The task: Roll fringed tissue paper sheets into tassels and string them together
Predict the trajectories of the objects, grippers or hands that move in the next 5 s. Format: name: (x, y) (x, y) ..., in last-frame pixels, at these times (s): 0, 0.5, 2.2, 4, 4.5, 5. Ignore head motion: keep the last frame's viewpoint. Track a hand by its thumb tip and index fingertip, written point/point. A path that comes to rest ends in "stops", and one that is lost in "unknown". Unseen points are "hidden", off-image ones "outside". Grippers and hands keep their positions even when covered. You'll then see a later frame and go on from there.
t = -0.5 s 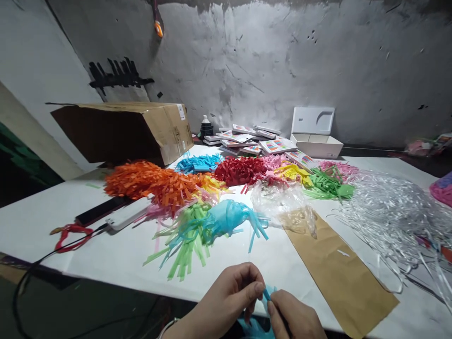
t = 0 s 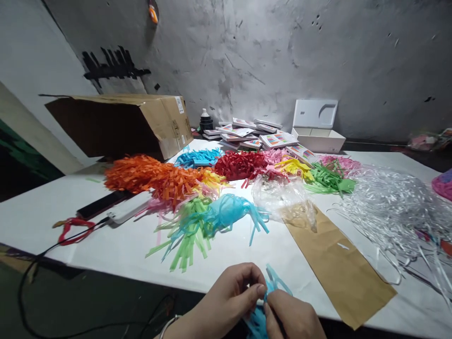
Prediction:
light blue fringed tissue tassel: (261, 309) (262, 309) (262, 306) (195, 219) (184, 189) (184, 189)
light blue fringed tissue tassel: (227, 212) (227, 212) (227, 212) (227, 212) (231, 210) (249, 238)
left hand: (270, 284)/(262, 292) (267, 284)/(260, 294) (263, 289)/(261, 301) (166, 179)/(175, 178) (227, 206)/(226, 189) (254, 274)/(249, 279)

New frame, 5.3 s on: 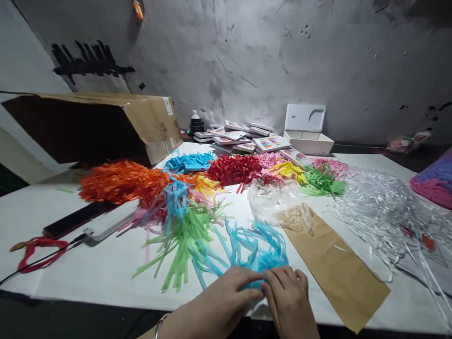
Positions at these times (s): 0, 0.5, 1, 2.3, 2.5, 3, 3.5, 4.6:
light blue fringed tissue tassel: (247, 259) (247, 258) (257, 268) (260, 279) (264, 281) (267, 278) (263, 278) (260, 273)
left hand: (245, 304)/(265, 298) (253, 289)/(258, 293) (254, 307)/(260, 274) (252, 295)/(265, 287) (247, 289)/(262, 288) (256, 295)/(263, 300) (256, 296)/(262, 303) (250, 262)/(246, 267)
right hand: (267, 281)/(261, 275) (275, 284)/(258, 264) (279, 292)/(275, 295) (267, 308)/(263, 284) (292, 319)/(275, 300) (291, 297)/(290, 287) (284, 300)/(270, 294) (276, 271)/(270, 271)

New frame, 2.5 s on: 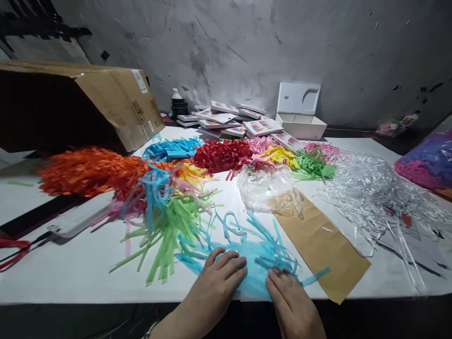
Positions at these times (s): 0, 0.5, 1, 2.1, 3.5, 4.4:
light blue fringed tissue tassel: (254, 266) (257, 263) (253, 263) (250, 257) (241, 264) (245, 270)
left hand: (237, 275)/(252, 273) (246, 281)/(252, 285) (245, 283)/(251, 288) (240, 248)/(236, 253) (230, 260)/(232, 262) (228, 266)/(228, 274)
right hand: (281, 298)/(265, 283) (280, 279)/(279, 269) (272, 284)/(259, 279) (265, 257)/(259, 257) (254, 267)/(249, 268) (268, 264)/(264, 271)

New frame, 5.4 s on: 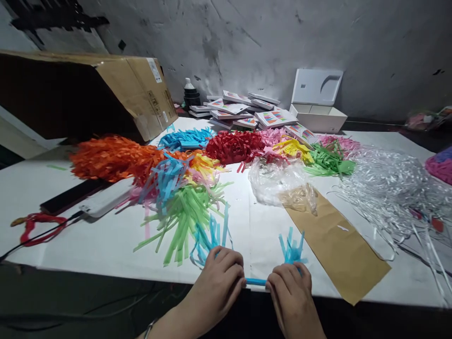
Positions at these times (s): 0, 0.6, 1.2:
light blue fringed tissue tassel: (256, 282) (254, 296) (266, 314)
left hand: (242, 274)/(243, 283) (248, 294)/(250, 306) (279, 316)/(269, 317)
right hand: (276, 282)/(267, 287) (274, 300)/(261, 299) (279, 311)/(273, 304)

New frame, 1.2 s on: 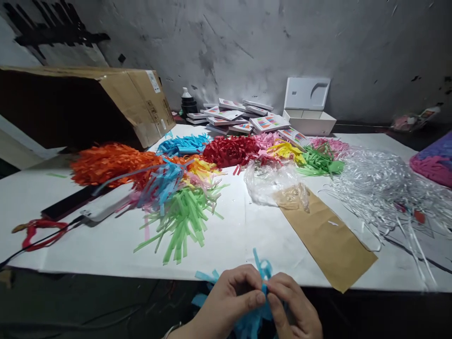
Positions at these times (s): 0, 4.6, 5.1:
light blue fringed tissue tassel: (258, 299) hidden (199, 236)
left hand: (268, 298)/(261, 303) (246, 277)/(232, 292) (159, 204)/(169, 204)

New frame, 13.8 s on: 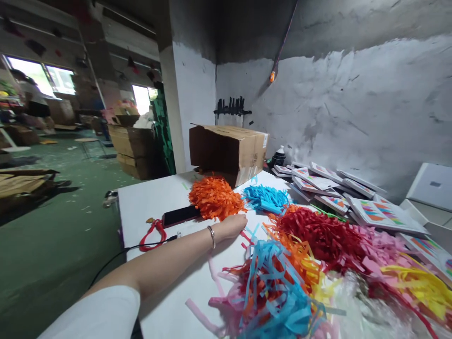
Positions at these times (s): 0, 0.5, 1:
left hand: (250, 230)/(251, 224) (257, 263)/(259, 270) unknown

